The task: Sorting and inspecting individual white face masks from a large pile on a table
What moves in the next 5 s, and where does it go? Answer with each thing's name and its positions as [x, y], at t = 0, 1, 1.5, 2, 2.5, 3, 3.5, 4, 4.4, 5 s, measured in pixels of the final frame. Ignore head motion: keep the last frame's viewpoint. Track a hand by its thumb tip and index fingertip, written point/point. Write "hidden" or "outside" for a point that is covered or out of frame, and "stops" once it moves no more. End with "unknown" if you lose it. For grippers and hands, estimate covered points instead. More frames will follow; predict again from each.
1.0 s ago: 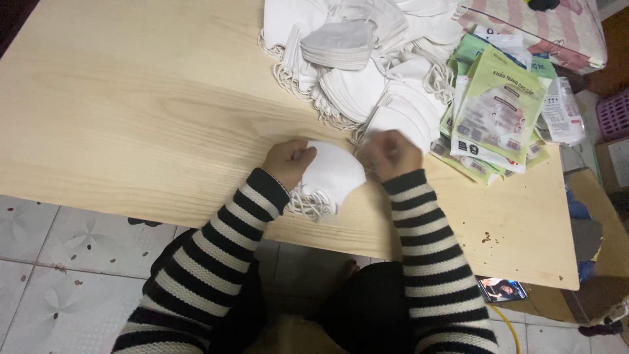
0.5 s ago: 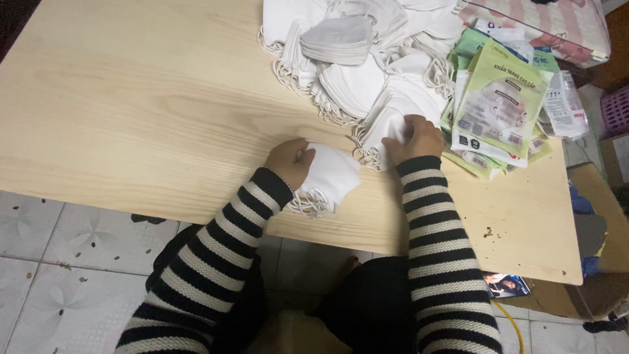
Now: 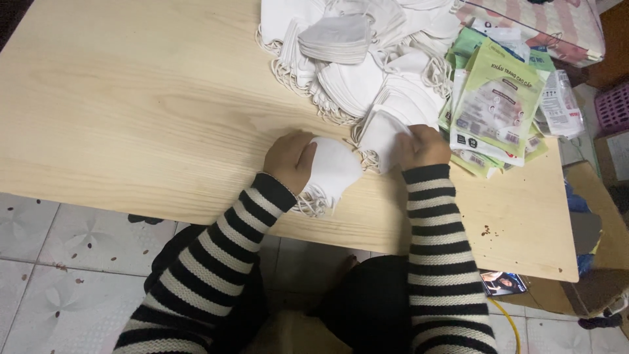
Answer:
small stack of white face masks: [326, 174] [324, 181] [324, 176] [314, 179] [326, 177] [327, 176] [325, 176] [315, 187] [320, 180] [324, 180]
white face mask: [385, 138] [340, 167] [332, 164] hidden hidden hidden hidden hidden hidden hidden
white face mask: hidden [387, 121] [384, 132] [353, 157] [336, 166] [335, 166] [332, 166] hidden hidden hidden
white face mask: hidden hidden hidden hidden [396, 115] [395, 125] [393, 127] [338, 164] [331, 165] [334, 168]
right hand: [404, 133]/[411, 128] [356, 142]/[360, 140] [392, 140]/[409, 125] [370, 143]/[371, 138] [371, 138]/[373, 131] [396, 142]/[425, 115] [403, 135]/[412, 132] [347, 161]/[353, 156] [348, 145]/[353, 142] [399, 139]/[424, 118]

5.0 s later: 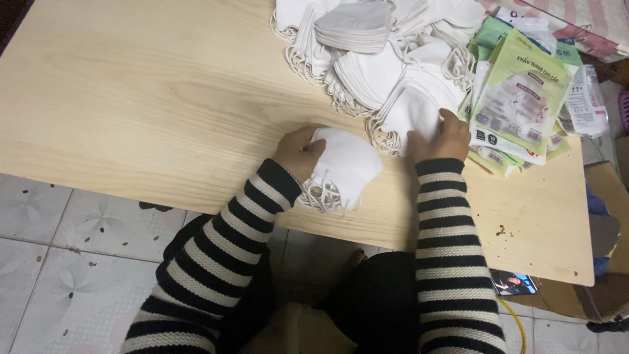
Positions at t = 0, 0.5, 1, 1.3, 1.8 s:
white face mask: [412, 118] [379, 147] [346, 167] [349, 168] [349, 159]
left hand: [323, 140]/[321, 124] [329, 140]/[331, 141] [324, 143]/[321, 146] [326, 145]/[324, 145] [330, 138]/[333, 131]
right hand: [415, 134]/[443, 113] [400, 130]/[407, 123] [417, 127]/[433, 115] [415, 136]/[450, 111] [445, 116]/[449, 117]

